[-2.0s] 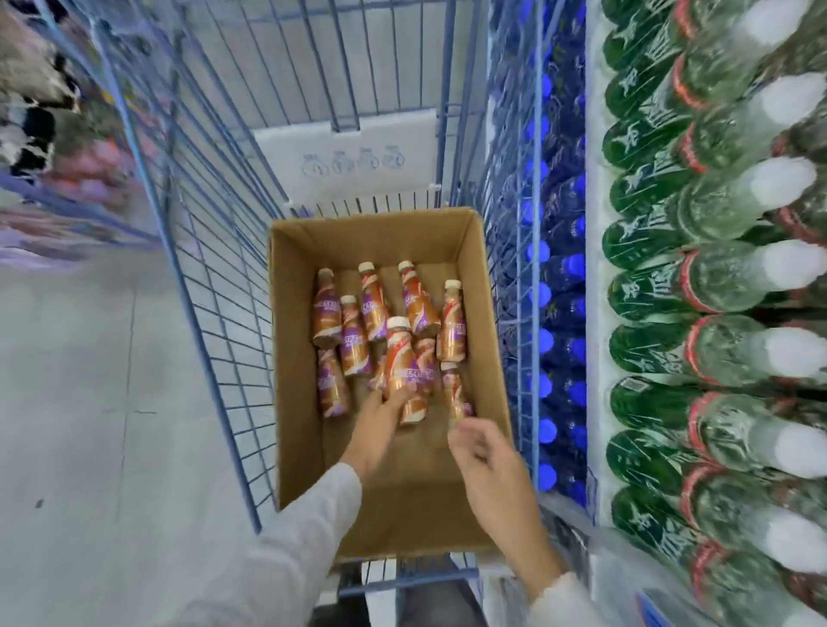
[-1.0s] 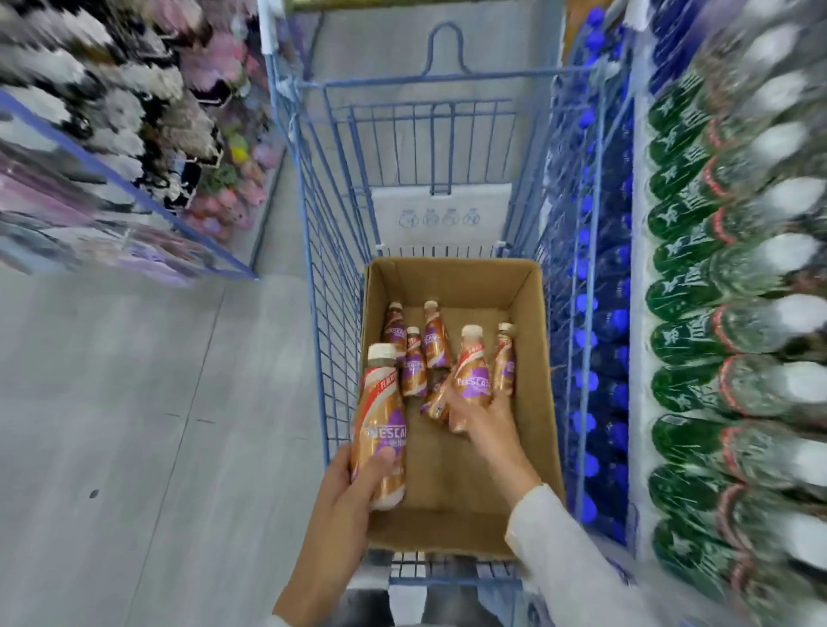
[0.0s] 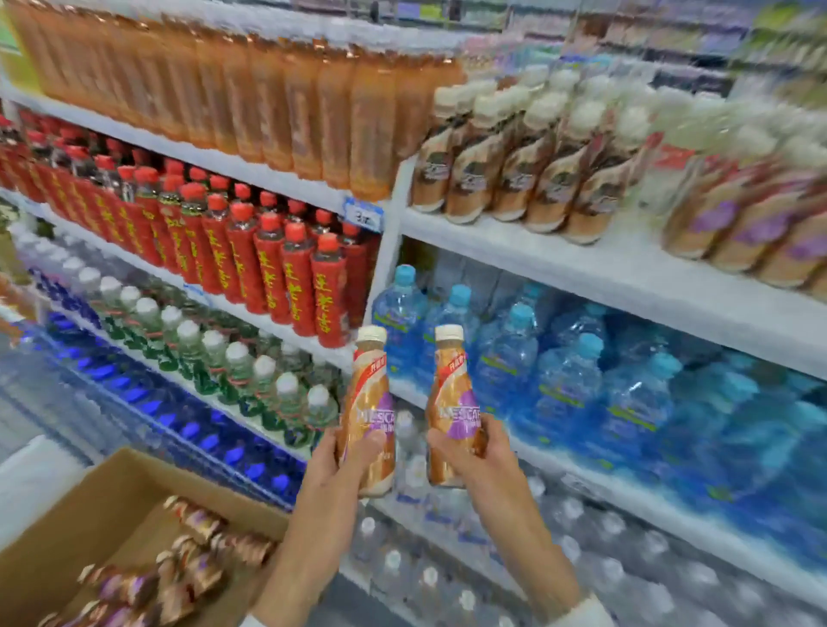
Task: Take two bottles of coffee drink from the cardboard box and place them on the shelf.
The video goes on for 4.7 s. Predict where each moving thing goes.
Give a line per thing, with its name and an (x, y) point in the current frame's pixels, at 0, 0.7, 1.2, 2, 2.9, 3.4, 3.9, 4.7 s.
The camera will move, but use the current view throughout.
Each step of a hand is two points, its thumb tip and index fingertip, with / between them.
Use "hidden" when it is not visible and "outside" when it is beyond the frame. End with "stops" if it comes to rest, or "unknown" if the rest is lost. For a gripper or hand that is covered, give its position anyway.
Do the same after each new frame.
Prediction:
Nescafe coffee bottle with purple label: (368, 412) outside outside outside outside (789, 247) (726, 218) (731, 217)
Nescafe coffee bottle with purple label: (452, 407) outside outside outside outside outside (784, 231) (787, 230)
left hand: (377, 430)/(372, 422) outside outside outside outside (796, 295)/(761, 251) (731, 262)/(706, 227) (740, 258)/(707, 220)
right hand: (428, 437)/(447, 420) outside outside outside outside (812, 303)/outside (741, 267)/(779, 241) (743, 265)/(786, 242)

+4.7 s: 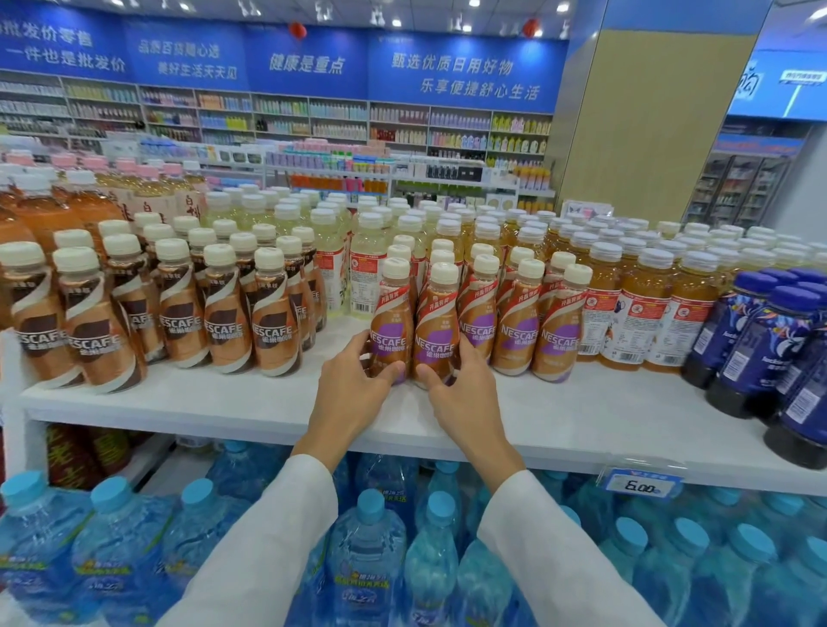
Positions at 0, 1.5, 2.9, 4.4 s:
left hand: (406, 361)/(378, 327) outside outside outside
right hand: (417, 364)/(450, 331) outside outside outside

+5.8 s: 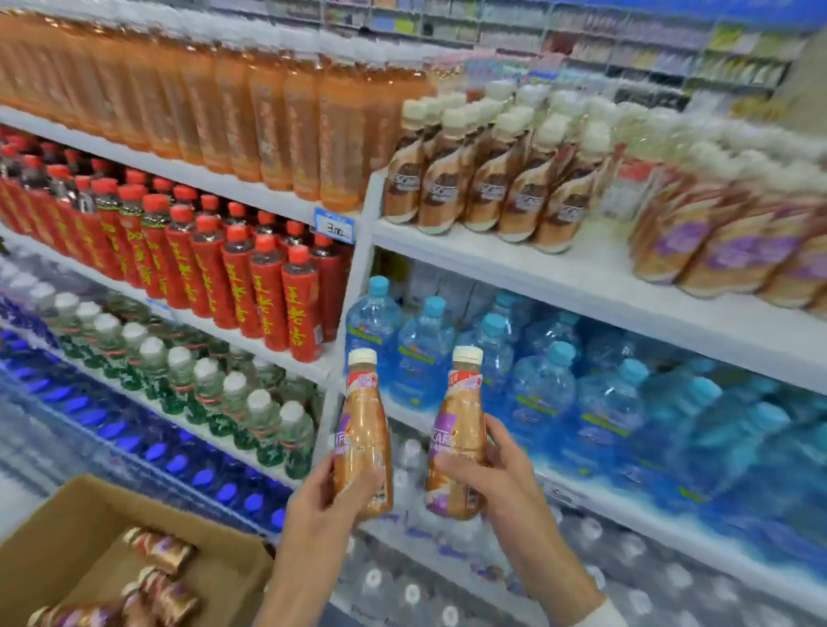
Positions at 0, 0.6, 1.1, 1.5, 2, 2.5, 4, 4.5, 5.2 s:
Nescafe coffee bottle with purple label: (363, 434) outside outside outside outside outside outside stops
Nescafe coffee bottle with purple label: (457, 433) outside outside outside outside outside outside outside outside
left hand: (401, 473)/(379, 450) outside/(792, 371) outside outside/(809, 278) (813, 332)/(798, 290) outside/(810, 279) (806, 299)/(770, 266) (812, 296)/(772, 269) (815, 294)/(773, 269)
right hand: (450, 470)/(465, 421) outside outside outside outside outside (823, 309)/outside (816, 305)/outside (812, 304)/outside

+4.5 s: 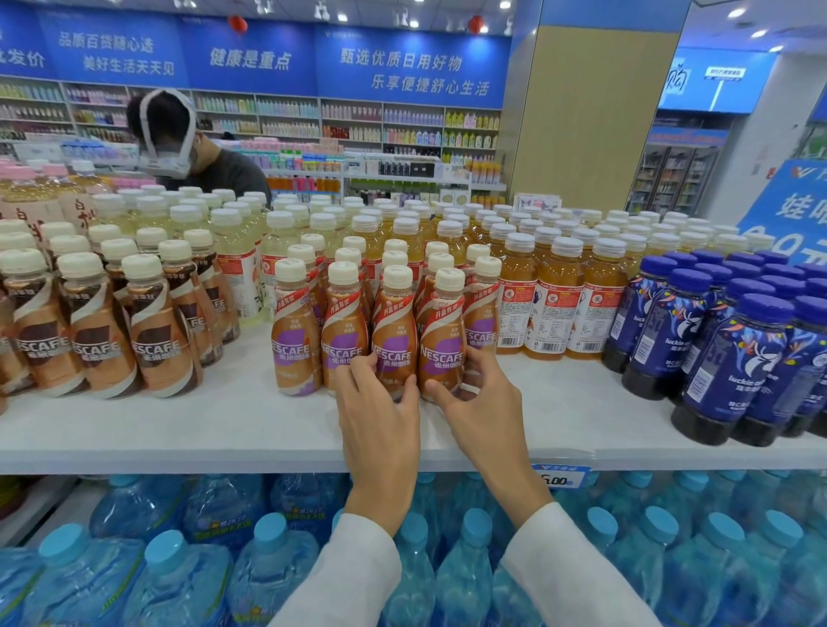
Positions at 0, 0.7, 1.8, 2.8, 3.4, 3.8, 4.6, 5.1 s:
Nescafe coffee bottle with purple label: (394, 334) (394, 334) (382, 360) stops
left hand: (415, 373)/(375, 355) (416, 370)/(375, 355) outside/(165, 610) unknown
right hand: (424, 379)/(457, 344) (423, 377)/(458, 344) (271, 595)/(276, 552) unknown

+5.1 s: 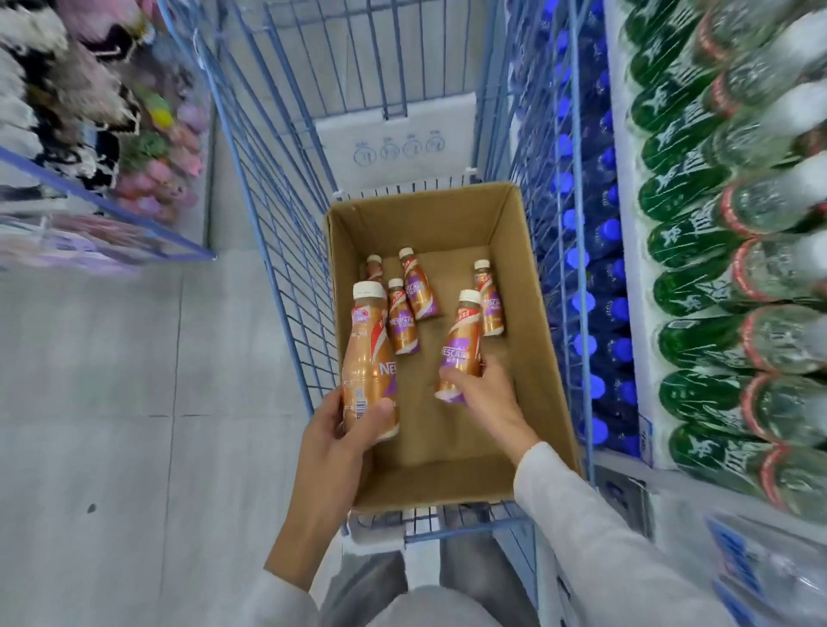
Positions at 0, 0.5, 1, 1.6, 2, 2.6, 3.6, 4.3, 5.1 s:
Nescafe coffee bottle with purple label: (370, 363) (496, 556) hidden hidden hidden hidden hidden hidden hidden
Nescafe coffee bottle with purple label: (460, 348) (656, 584) hidden hidden hidden hidden hidden hidden hidden
left hand: (385, 403)/(372, 380) outside unknown
right hand: (441, 370)/(466, 352) outside/(659, 623) unknown

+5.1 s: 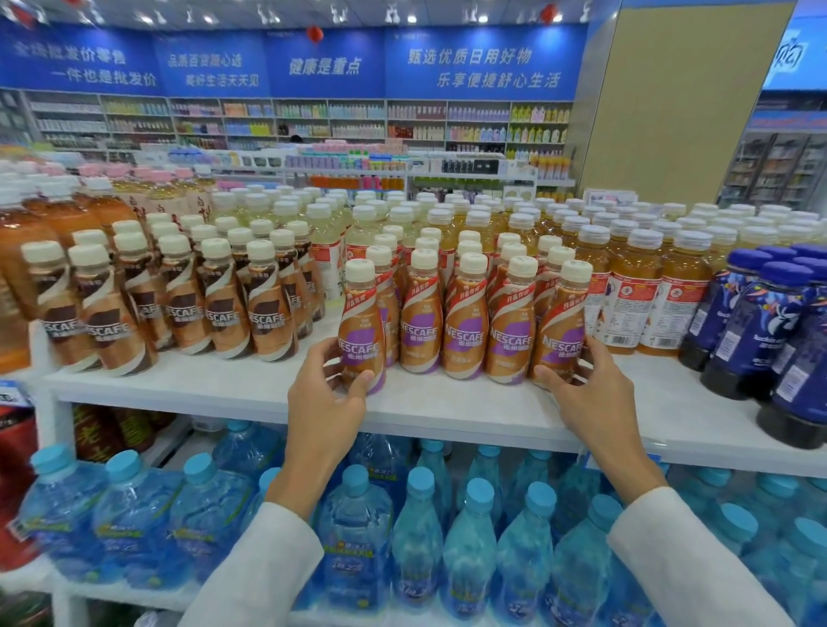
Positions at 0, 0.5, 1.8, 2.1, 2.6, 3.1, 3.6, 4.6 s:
left hand: (373, 371)/(344, 337) (376, 372)/(342, 338) outside outside outside outside outside outside
right hand: (537, 364)/(575, 330) (531, 367)/(574, 328) outside outside outside outside outside outside

